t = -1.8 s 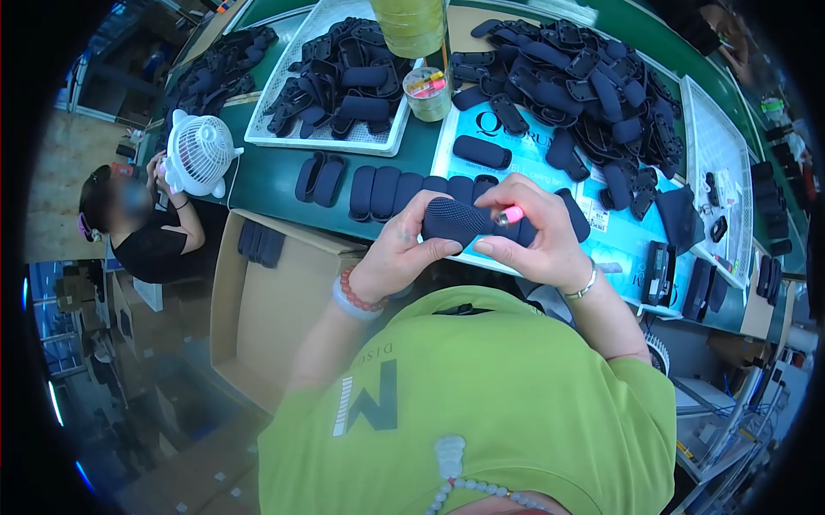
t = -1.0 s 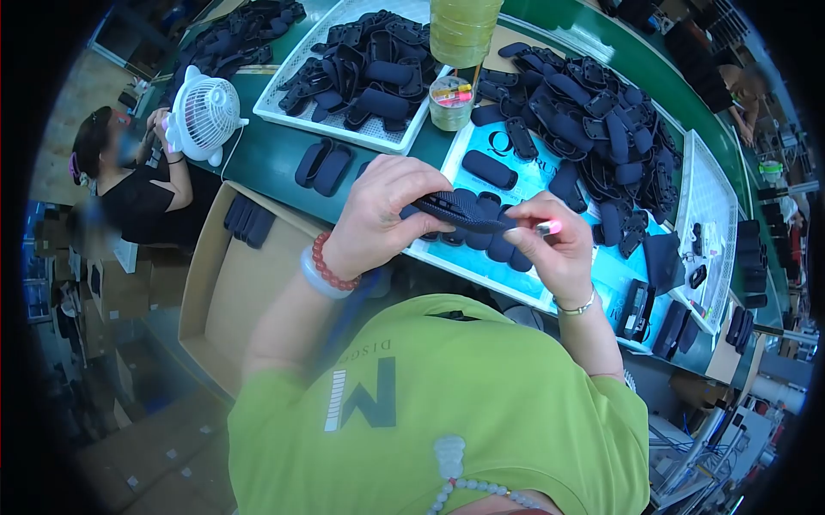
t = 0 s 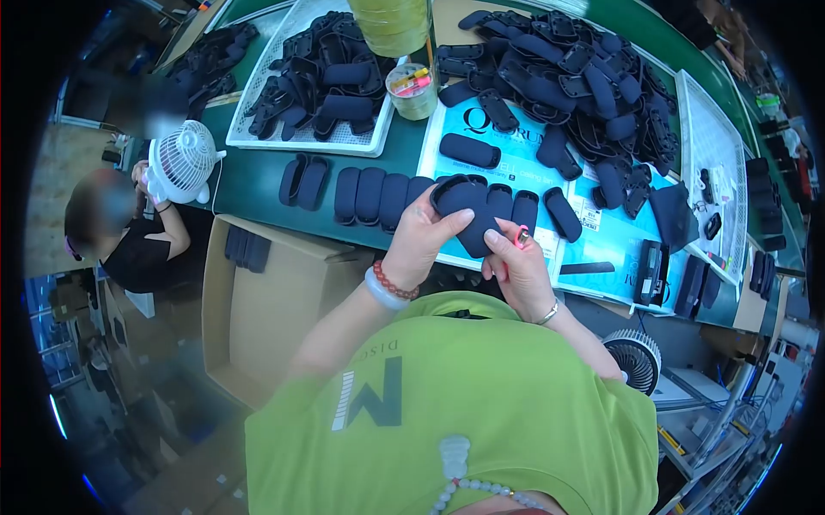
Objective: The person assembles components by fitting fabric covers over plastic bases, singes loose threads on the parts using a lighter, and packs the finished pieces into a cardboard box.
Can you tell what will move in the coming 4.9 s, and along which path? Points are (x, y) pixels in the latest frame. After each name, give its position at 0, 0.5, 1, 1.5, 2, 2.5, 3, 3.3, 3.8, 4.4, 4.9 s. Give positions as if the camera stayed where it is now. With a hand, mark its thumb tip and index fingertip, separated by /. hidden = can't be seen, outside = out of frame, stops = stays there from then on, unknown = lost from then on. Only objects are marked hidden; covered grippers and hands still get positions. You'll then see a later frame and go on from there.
pink lighter: (522, 236) (495, 233) (524, 241) (524, 255) (520, 279) (498, 279) (499, 279) (491, 273) (507, 213) (503, 233) (466, 215)
dark fabric-covered shell: (468, 214) (447, 217) (333, 234) (269, 201) (278, 182) (268, 179) (265, 190) stops
dark fabric-covered shell: (293, 179) (293, 179) (293, 179) (293, 179) (293, 179) (293, 179) (299, 181) (260, 191) (427, 275) (438, 287) (398, 235)
left hand: (469, 212)/(469, 186) (451, 210)/(450, 195) (325, 226)/(321, 212) (263, 194)/(259, 190) (275, 173)/(276, 169) (266, 175)/(255, 168) (304, 176)/(291, 174) (261, 183)/(267, 174) (440, 265)/(446, 234) (440, 291)/(475, 273) (428, 261)/(423, 218)
right hand: (492, 234)/(487, 223) (463, 232)/(460, 230) (499, 241)/(498, 236) (503, 252)/(502, 252) (498, 272)/(499, 272) (477, 275)/(478, 274) (477, 279)/(480, 277) (479, 284)/(475, 282) (472, 231)/(455, 211) (477, 249)/(457, 244) (464, 221)/(439, 234)

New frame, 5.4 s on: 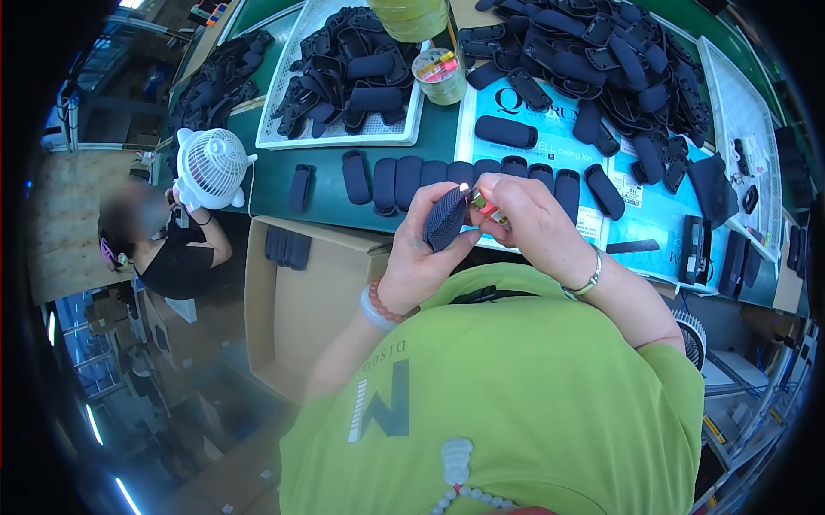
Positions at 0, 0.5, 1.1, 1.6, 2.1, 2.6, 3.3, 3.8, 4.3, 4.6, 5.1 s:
pink lighter: (487, 207) (489, 194) (488, 194) (466, 209) (459, 228) (324, 238) (347, 252) (387, 234) (402, 236) (427, 236) (449, 242)
dark fabric-covered shell: (300, 188) (300, 188) (300, 188) (300, 188) (307, 180) (314, 266) (305, 262) (297, 245) stops
dark fabric-covered shell: (446, 219) (454, 212) (457, 189) (441, 215) (443, 248) (319, 262) (310, 265) (303, 246) stops
left hand: (477, 239)/(462, 190) (452, 218)/(453, 183) (459, 210)/(440, 165) (450, 235)/(426, 190) (306, 182)/(294, 180) (311, 266)/(321, 247) (320, 273)/(294, 260) (314, 250)/(292, 241) stops
right hand: (486, 176)/(475, 219) (487, 184)/(492, 218) (459, 216)/(466, 207) (445, 221)/(456, 221) (444, 243)/(451, 240) (316, 260)/(323, 250) (338, 272)/(348, 263) (375, 249)/(383, 246) (386, 251)/(397, 248) (413, 250)/(422, 247) (435, 255)/(439, 252)

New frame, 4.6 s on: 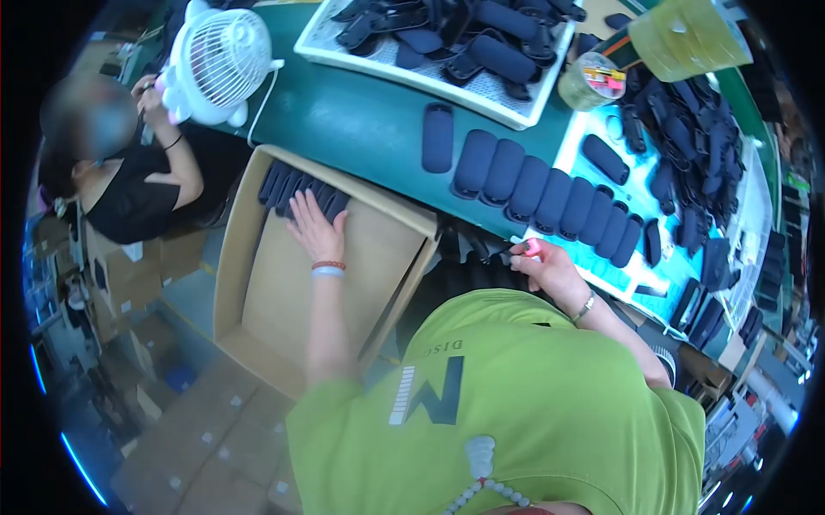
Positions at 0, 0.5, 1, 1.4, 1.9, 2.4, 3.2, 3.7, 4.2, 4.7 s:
pink lighter: (531, 248) (548, 260) (544, 260) (541, 258) (557, 261) (663, 271) (672, 257) (669, 251) (662, 253) (644, 249)
dark fabric-covered shell: (437, 138) (437, 138) (437, 138) (437, 138) (437, 138) (437, 138) (425, 154) (481, 168) (479, 166) (516, 174)
dark fabric-covered shell: (652, 242) (652, 242) (652, 242) (652, 242) (652, 242) (654, 242) (647, 241) (648, 242) (642, 247) (622, 240)
left hand: (344, 212)/(307, 191) (342, 208)/(304, 192) (327, 217)/(290, 228) (333, 210)/(300, 224) (322, 212)/(295, 231) (420, 127)/(398, 120) (431, 153)/(409, 149) (493, 172)/(468, 164) (494, 168)/(462, 150) (531, 177)/(504, 161)
right hand: (515, 261)/(515, 256) (532, 270)/(530, 265) (528, 270)/(525, 265) (524, 268)/(522, 264) (542, 271)/(538, 265) (653, 267)/(652, 266) (660, 255)/(664, 253) (655, 252)/(657, 252) (648, 255)/(650, 255) (630, 252)/(636, 244)

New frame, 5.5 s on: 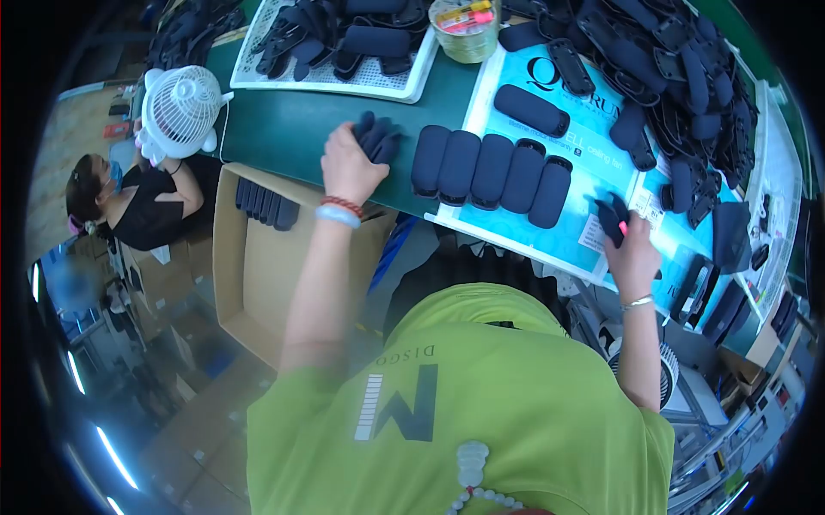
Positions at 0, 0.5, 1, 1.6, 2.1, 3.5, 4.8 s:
pink lighter: (624, 229) (625, 220) (315, 287) (321, 244) (311, 242) (548, 178) (320, 255)
dark fabric-covered shell: (383, 144) (384, 148) (303, 218) (292, 222) (309, 217) (315, 224) (319, 225)
dark fabric-covered shell: (612, 219) (611, 214) (282, 295) (304, 241) (296, 233) (319, 229) (323, 230)
dark fabric-covered shell: (550, 192) (550, 192) (550, 192) hidden hidden (519, 181) (312, 250)
left hand: (382, 162)/(352, 126) (372, 165)/(357, 137) (304, 227)/(280, 206) (302, 243)/(275, 220) (326, 246)/(306, 235) (325, 241)/(305, 233) (326, 250)/(306, 235)
right hand: (610, 239)/(634, 211) (611, 237)/(629, 212) (328, 282)/(289, 270) (320, 235)/(315, 229) (313, 235)/(306, 229) (521, 177)/(534, 177) (327, 248)/(312, 244)

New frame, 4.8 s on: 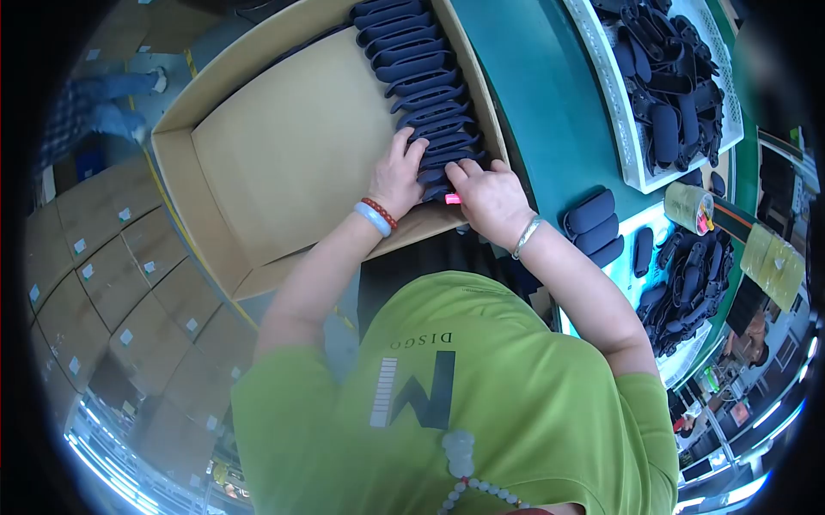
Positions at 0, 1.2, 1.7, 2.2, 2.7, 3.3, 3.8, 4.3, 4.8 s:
pink lighter: (454, 198) (540, 248) (548, 305) (565, 325) (604, 308) (611, 335) (636, 337) (608, 295) (619, 262)
dark fabric-covered shell: (451, 184) (471, 192) (489, 196) hidden hidden hidden hidden hidden hidden
three dark fabric-covered shells: (597, 234) (597, 234) (597, 234) (597, 234) (597, 234) (597, 234) (597, 234) (594, 234) (602, 200)
dark fabric-covered shell: (643, 251) (643, 251) (643, 251) (643, 251) (643, 251) (642, 260) (630, 320) (602, 282) (616, 252)
left hand: (423, 176)/(424, 142) (441, 210)/(436, 193) (445, 206)/(439, 193) (471, 194)/(474, 182) (611, 265)/(609, 261) (639, 267)/(650, 256) (640, 315)/(628, 316) (599, 242)/(609, 218) (606, 222)/(622, 201)
right hand: (469, 200)/(457, 179) (539, 238)/(537, 218) (547, 309)/(552, 292) (564, 325)/(569, 316) (602, 307)/(599, 303) (613, 331)/(613, 326) (635, 336)/(629, 323) (603, 292)/(602, 284) (615, 262)/(617, 260)

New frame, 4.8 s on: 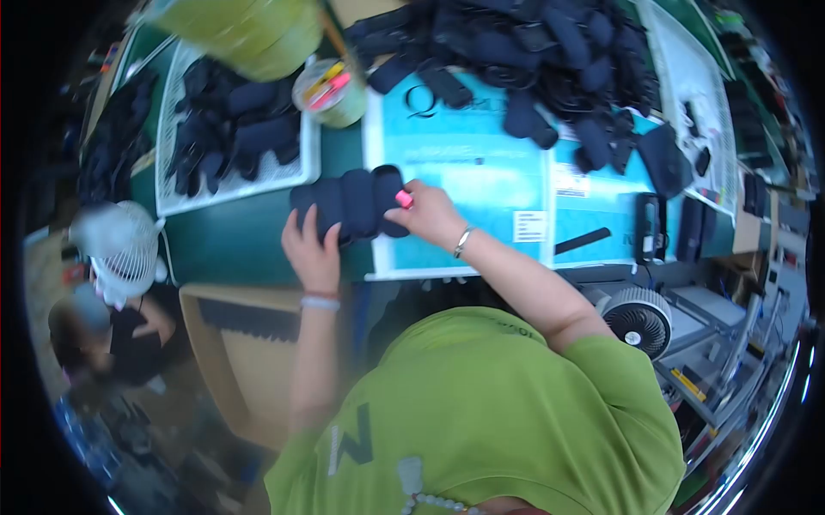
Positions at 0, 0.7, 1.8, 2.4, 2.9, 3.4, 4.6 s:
pink lighter: (404, 198) (539, 149) (543, 204) (551, 219) (592, 230) (564, 215) (634, 229)
dark fabric-covered shell: (522, 115) (527, 102) (481, 185) (480, 187) (512, 174) (460, 163) hidden
dark fabric-covered shell: (594, 142) (594, 142) (594, 142) (594, 142) (594, 142) (594, 142) (651, 174)
left hand: (335, 226)/(311, 208) (540, 120)/(513, 86) (421, 148)/(474, 138) (405, 144)/(493, 120) (444, 101)/(534, 98) (487, 170)/(459, 144) (712, 130)/(728, 161)
right hand: (389, 215)/(408, 195) (552, 153)/(550, 141) (520, 212)/(510, 213) (518, 235)/(507, 211) (553, 250)/(555, 199) (564, 217)/(568, 203) (624, 225)/(636, 203)

